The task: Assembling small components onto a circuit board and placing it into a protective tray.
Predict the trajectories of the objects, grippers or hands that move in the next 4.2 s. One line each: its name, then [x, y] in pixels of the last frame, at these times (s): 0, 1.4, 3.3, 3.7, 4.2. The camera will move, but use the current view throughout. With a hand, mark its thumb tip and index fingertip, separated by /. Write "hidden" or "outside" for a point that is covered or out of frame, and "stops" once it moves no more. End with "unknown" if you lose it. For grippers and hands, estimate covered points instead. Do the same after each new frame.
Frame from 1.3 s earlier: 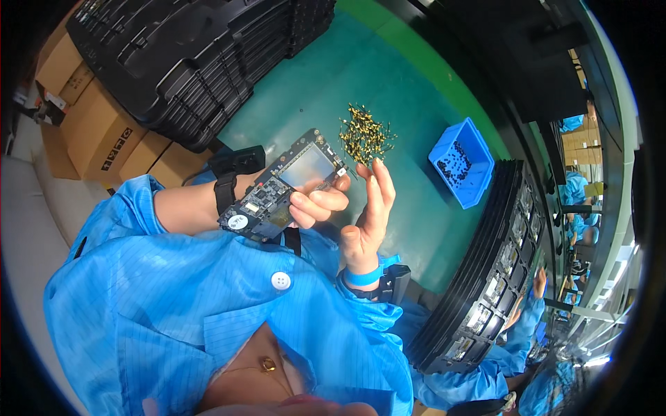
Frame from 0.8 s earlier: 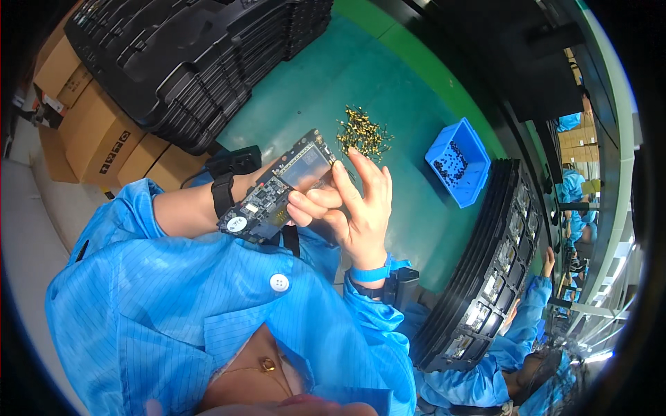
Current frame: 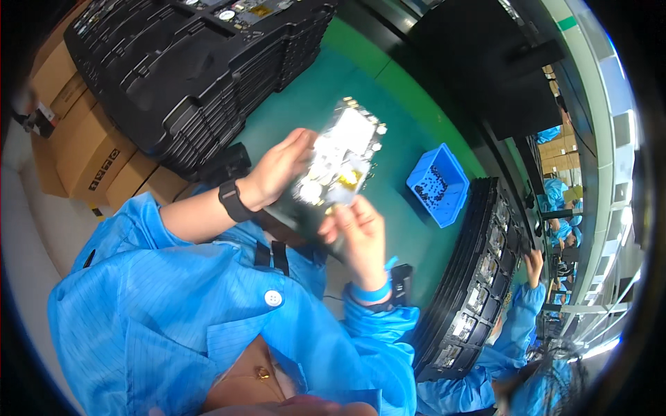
circuit board with metal shield: [338, 158] [246, 5] [246, 5] hidden hidden
circuit board with metal shield: hidden hidden hidden [159, 193] [289, 203]
left hand: [311, 140]/[328, 144] [150, 291]/[201, 280] unknown
right hand: [337, 203]/[328, 205] [334, 239]/[352, 212] [337, 208]/[348, 200] [339, 204]/[345, 203] [335, 201]/[342, 199]

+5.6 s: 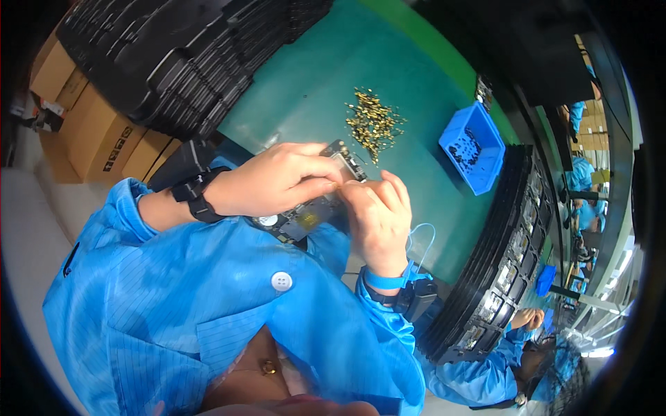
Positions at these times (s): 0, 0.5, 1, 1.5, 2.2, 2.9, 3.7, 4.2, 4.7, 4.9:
circuit board with metal shield: [312, 202] [306, 190] [307, 186] [308, 198] [308, 197] [307, 210] stops
small gold component with wire leads: hidden hidden [324, 171] [340, 184] [352, 182] [354, 185] [354, 192] stops
left hand: [326, 188]/[333, 184] [310, 175]/[317, 174] [314, 172]/[314, 172] [321, 181]/[325, 180] [321, 186]/[337, 144] [335, 195]/[333, 183] [333, 205]/[341, 186] [333, 209]/[341, 193] [332, 209]/[340, 193] [333, 206]/[336, 193]
right hand: [346, 203]/[346, 185] [327, 194]/[331, 179] [325, 178]/[334, 172] [336, 191]/[342, 182] [347, 188]/[349, 184] [353, 188]/[355, 186] [350, 197]/[358, 194] stops

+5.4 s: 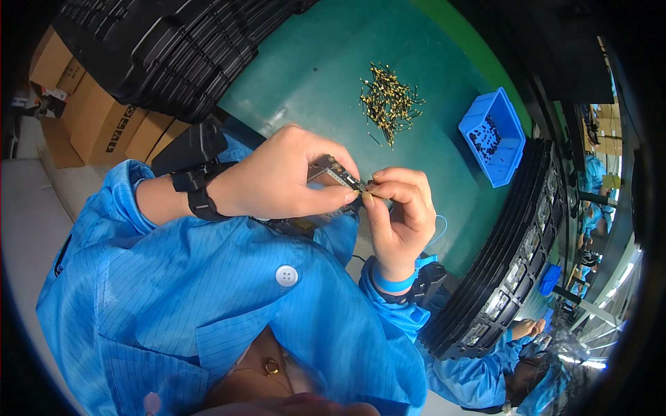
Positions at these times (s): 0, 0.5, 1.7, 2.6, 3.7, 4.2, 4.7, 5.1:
circuit board with metal shield: [315, 202] [318, 193] stops
small gold component with wire leads: [367, 191] [364, 207] [360, 211] [367, 203] [368, 208] [368, 202] stops
left hand: [345, 200]/[349, 186] [338, 209]/[349, 194] [339, 213]/[347, 198] [336, 210]/[347, 194] [338, 210]/[347, 196] [343, 207]/[350, 193] stops
right hand: [360, 194]/[374, 190] [360, 208]/[373, 204] [359, 214]/[369, 209] [361, 204]/[370, 201] stops

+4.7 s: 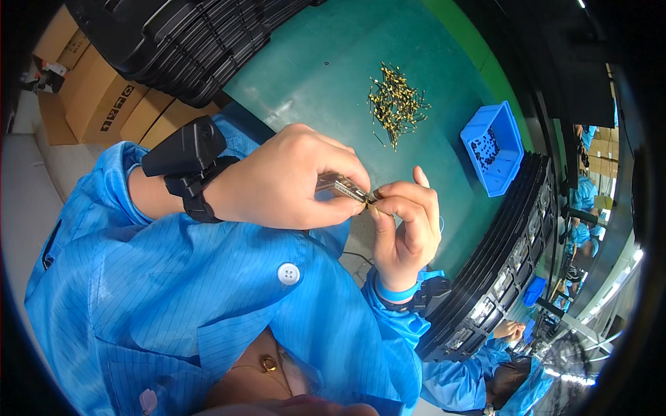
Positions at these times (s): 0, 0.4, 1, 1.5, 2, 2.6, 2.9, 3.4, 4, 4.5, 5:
circuit board with metal shield: [328, 187] [327, 189] [326, 192] [324, 195] [324, 201] [323, 204] [321, 208] [320, 205] [321, 207] [321, 203] [323, 201]
small gold component with wire leads: [370, 203] [370, 201] [369, 202] [369, 204] [369, 210] [367, 214] stops
left hand: [350, 205]/[356, 192] [347, 204]/[356, 191] [347, 206]/[357, 196] [350, 210]/[358, 199] [350, 213]/[360, 204] [349, 216]/[358, 205] [347, 217]/[355, 210] stops
right hand: [366, 203]/[376, 205] [367, 204]/[379, 201] [363, 207]/[378, 206] [360, 209]/[379, 209] [365, 213]/[378, 215] [365, 218]/[375, 220] [363, 221]/[374, 222] stops

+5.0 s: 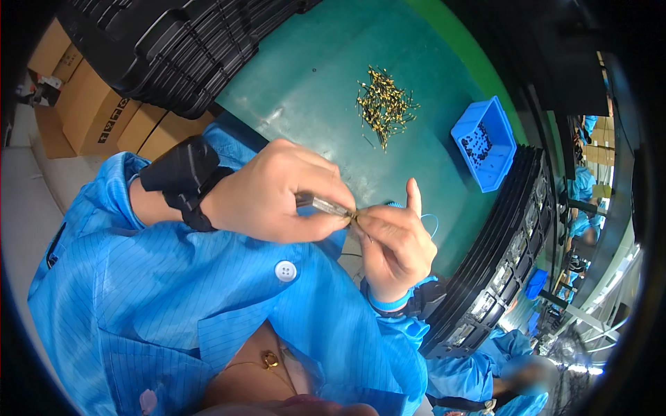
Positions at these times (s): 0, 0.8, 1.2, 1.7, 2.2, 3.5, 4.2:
circuit board with metal shield: [313, 204] [313, 190] [313, 192] [314, 190] [313, 192] [305, 192] [304, 193]
small gold component with wire leads: [354, 216] [357, 198] [357, 199] [357, 199] [358, 202] [359, 175] [363, 181]
left hand: [336, 221]/[344, 211] [335, 208]/[342, 198] [335, 211]/[341, 198] [337, 209]/[341, 199] [335, 211]/[342, 198] [343, 187]/[349, 176] [344, 194]/[347, 180]
right hand: [353, 224]/[359, 223] [357, 201]/[365, 200] unknown

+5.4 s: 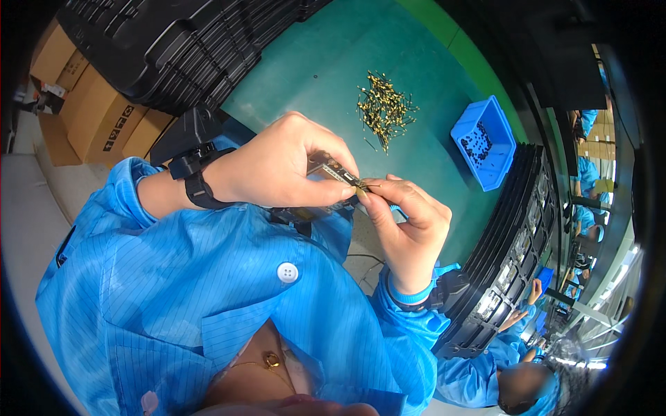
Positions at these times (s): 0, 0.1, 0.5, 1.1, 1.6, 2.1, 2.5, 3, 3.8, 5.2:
circuit board with metal shield: [318, 184] [319, 184] [318, 184] [316, 201] [313, 211] [319, 189] [329, 185] [331, 186] [318, 198] [321, 206]
small gold component with wire leads: [364, 187] [365, 189] [364, 193] [357, 219] [352, 229] [357, 204] [373, 137] [375, 152] [366, 182] [357, 201]
left hand: [343, 195]/[348, 183] [343, 196]/[348, 184] [341, 199]/[349, 189] [331, 220]/[339, 215] [331, 228]/[339, 220] [334, 209]/[342, 200] [359, 129]/[375, 140] [354, 175]/[374, 174] [342, 175]/[344, 171] [338, 199]/[340, 185]
right hand: [363, 195]/[367, 189] [362, 197]/[366, 190] [360, 201]/[367, 194] [355, 229]/[364, 218] [348, 239]/[359, 228] [354, 215]/[362, 204] [374, 172]/[384, 132] [361, 173]/[375, 171] [371, 186]/[370, 181] [363, 219]/[365, 201]

